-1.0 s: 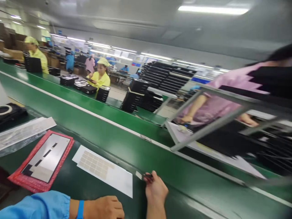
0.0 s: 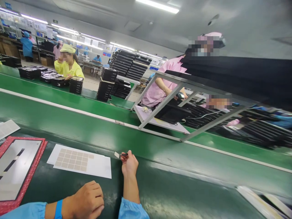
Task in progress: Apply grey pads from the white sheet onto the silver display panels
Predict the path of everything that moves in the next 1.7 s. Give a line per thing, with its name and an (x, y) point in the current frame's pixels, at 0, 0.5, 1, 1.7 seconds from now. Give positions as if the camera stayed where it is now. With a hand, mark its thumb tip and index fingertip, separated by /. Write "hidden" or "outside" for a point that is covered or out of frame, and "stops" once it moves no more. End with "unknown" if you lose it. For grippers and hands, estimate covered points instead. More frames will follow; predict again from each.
small grey pad: (117, 155) (115, 151) (113, 150) (113, 150)
left hand: (102, 206)/(99, 208) (102, 197)/(100, 204) (103, 195)/(98, 200) (93, 187)/(91, 200)
right hand: (129, 151)/(126, 153) (126, 147)/(124, 150) (125, 146)/(123, 149) (126, 145)/(123, 149)

